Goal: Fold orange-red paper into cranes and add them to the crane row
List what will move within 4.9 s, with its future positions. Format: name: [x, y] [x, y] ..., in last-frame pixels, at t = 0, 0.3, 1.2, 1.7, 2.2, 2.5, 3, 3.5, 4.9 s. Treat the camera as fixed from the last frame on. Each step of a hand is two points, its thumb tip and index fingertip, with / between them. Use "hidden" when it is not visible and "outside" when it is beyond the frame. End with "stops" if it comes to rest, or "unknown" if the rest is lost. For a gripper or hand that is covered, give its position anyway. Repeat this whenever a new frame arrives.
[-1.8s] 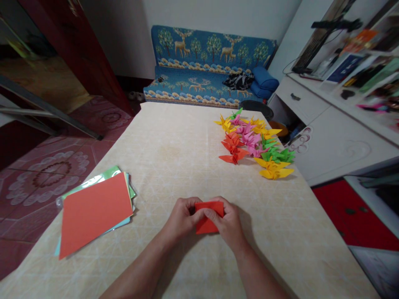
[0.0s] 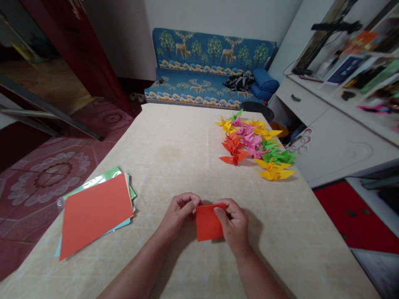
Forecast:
folded orange-red paper: [209, 223] [211, 228] [210, 222] [205, 219] [203, 218] [208, 219] [201, 213] [197, 212] [196, 211]
left hand: [200, 200]/[201, 207] [202, 206]/[202, 208] [204, 208]/[205, 206] [201, 206]/[206, 207] [188, 196]/[194, 194] [197, 216]/[206, 215] [194, 247]/[204, 227] [192, 252]/[202, 230] [198, 246]/[208, 227]
right hand: [216, 207]/[214, 207] [217, 206]/[216, 211] [216, 204]/[214, 201] [215, 216]/[204, 200] [221, 213]/[215, 215] [224, 217]/[214, 216] [222, 228]/[209, 229] [212, 208]/[213, 212] [213, 205]/[216, 213]

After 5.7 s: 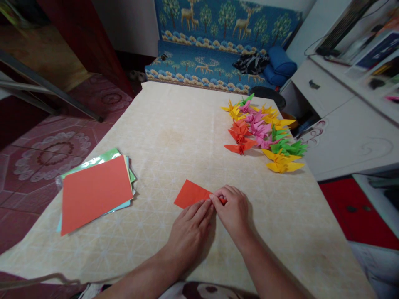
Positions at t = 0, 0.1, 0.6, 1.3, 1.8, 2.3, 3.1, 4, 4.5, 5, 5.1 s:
folded orange-red paper: [195, 195] [195, 195] [196, 196] [197, 195] [197, 195] [195, 195] [198, 199] [198, 205] [209, 209] [206, 211] [207, 213]
left hand: [209, 223]/[215, 206] [209, 223]/[215, 206] [209, 223]/[215, 207] [209, 223]/[215, 207] [210, 224]/[216, 209] [208, 236]/[214, 217] [194, 239]/[207, 223] [193, 200]/[200, 190] [193, 213]/[202, 208] [191, 226]/[201, 215] [193, 224]/[201, 218]
right hand: [214, 195]/[217, 200] [214, 195]/[216, 199] [216, 198]/[218, 199] [225, 200]/[226, 202] [223, 211]/[221, 203] [186, 249]/[201, 195] [213, 201]/[213, 192] [234, 213]/[231, 203] [225, 218]/[213, 217] [226, 223]/[211, 220] [226, 223]/[211, 219]

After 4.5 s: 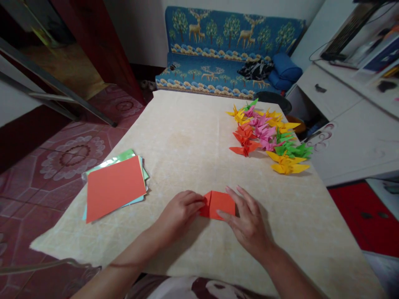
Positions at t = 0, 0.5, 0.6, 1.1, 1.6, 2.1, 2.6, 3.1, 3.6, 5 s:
folded orange-red paper: [216, 205] [213, 207] [214, 209] [218, 211] [216, 212] [212, 210] [205, 207] stops
left hand: [200, 209]/[209, 204] [199, 221]/[208, 211] [200, 218]/[208, 213] [206, 204]/[206, 201] [200, 201]/[206, 198] [204, 234]/[213, 224] [200, 236]/[210, 225] [201, 236]/[211, 225] [201, 236]/[211, 226] [206, 230]/[214, 221]
right hand: [230, 215]/[219, 213] [231, 219]/[217, 215] [231, 218]/[218, 213] [235, 201]/[232, 193] [238, 211]/[225, 206] [236, 218]/[224, 218] [215, 199]/[213, 203] [212, 198]/[212, 196] [213, 198]/[210, 192] [214, 196]/[215, 192]

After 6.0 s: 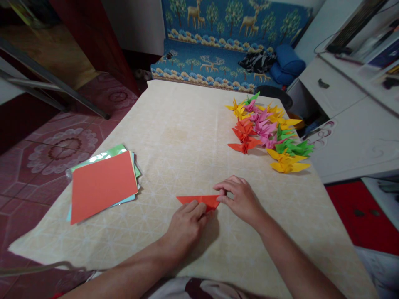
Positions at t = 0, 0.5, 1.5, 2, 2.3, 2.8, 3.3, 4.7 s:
folded orange-red paper: [202, 201] [202, 201] [202, 205] [201, 206] [200, 205] [211, 151] [215, 147] [217, 167]
left hand: [210, 218]/[213, 213] [207, 220]/[214, 212] [197, 242]/[209, 229] [198, 237]/[206, 227] unknown
right hand: [218, 197]/[214, 190] [227, 193]/[222, 186] [230, 192]/[225, 188] [214, 201]/[217, 194] [210, 206]/[216, 198] [222, 158]/[225, 166] [221, 152]/[222, 156] [220, 156]/[227, 168]

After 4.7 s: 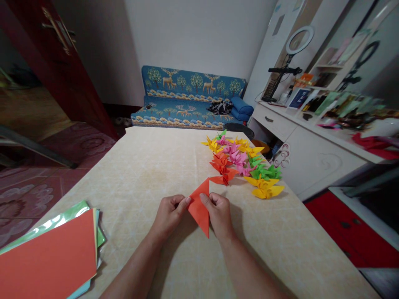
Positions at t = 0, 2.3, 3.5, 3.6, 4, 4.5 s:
folded orange-red paper: [200, 208] [195, 191] [199, 197] [198, 201] [198, 208] [192, 209]
left hand: [192, 198]/[182, 213] [186, 190]/[179, 206] [189, 194]/[190, 205] [188, 193]/[187, 208] stops

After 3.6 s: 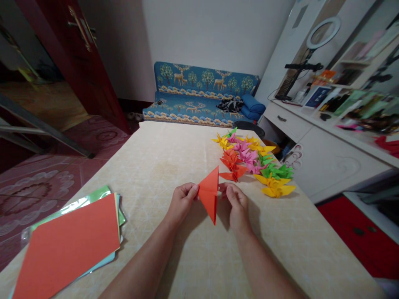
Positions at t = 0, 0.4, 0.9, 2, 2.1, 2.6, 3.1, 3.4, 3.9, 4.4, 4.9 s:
folded orange-red paper: [210, 194] [209, 199] [204, 200] [208, 195] [207, 201] [210, 202] [213, 198] [213, 197] [213, 198] [211, 207] [211, 193]
left hand: [201, 185]/[198, 199] [202, 187]/[197, 200] [203, 187]/[197, 200] [197, 187]/[206, 191] [202, 193]/[207, 193] [208, 201]/[210, 192] [209, 204]/[212, 192] [210, 203]/[213, 192] [210, 204]/[213, 193] [209, 200]/[209, 199] [211, 199]/[215, 186]
right hand: [227, 187]/[221, 188] [222, 192]/[215, 191] [215, 197]/[215, 184] [217, 193]/[215, 191] [215, 193]/[212, 189] [215, 192]/[211, 190] [217, 190]/[215, 188] [219, 190]/[216, 187] [220, 189]/[218, 187] [213, 193]/[212, 192] [213, 196]/[215, 192]

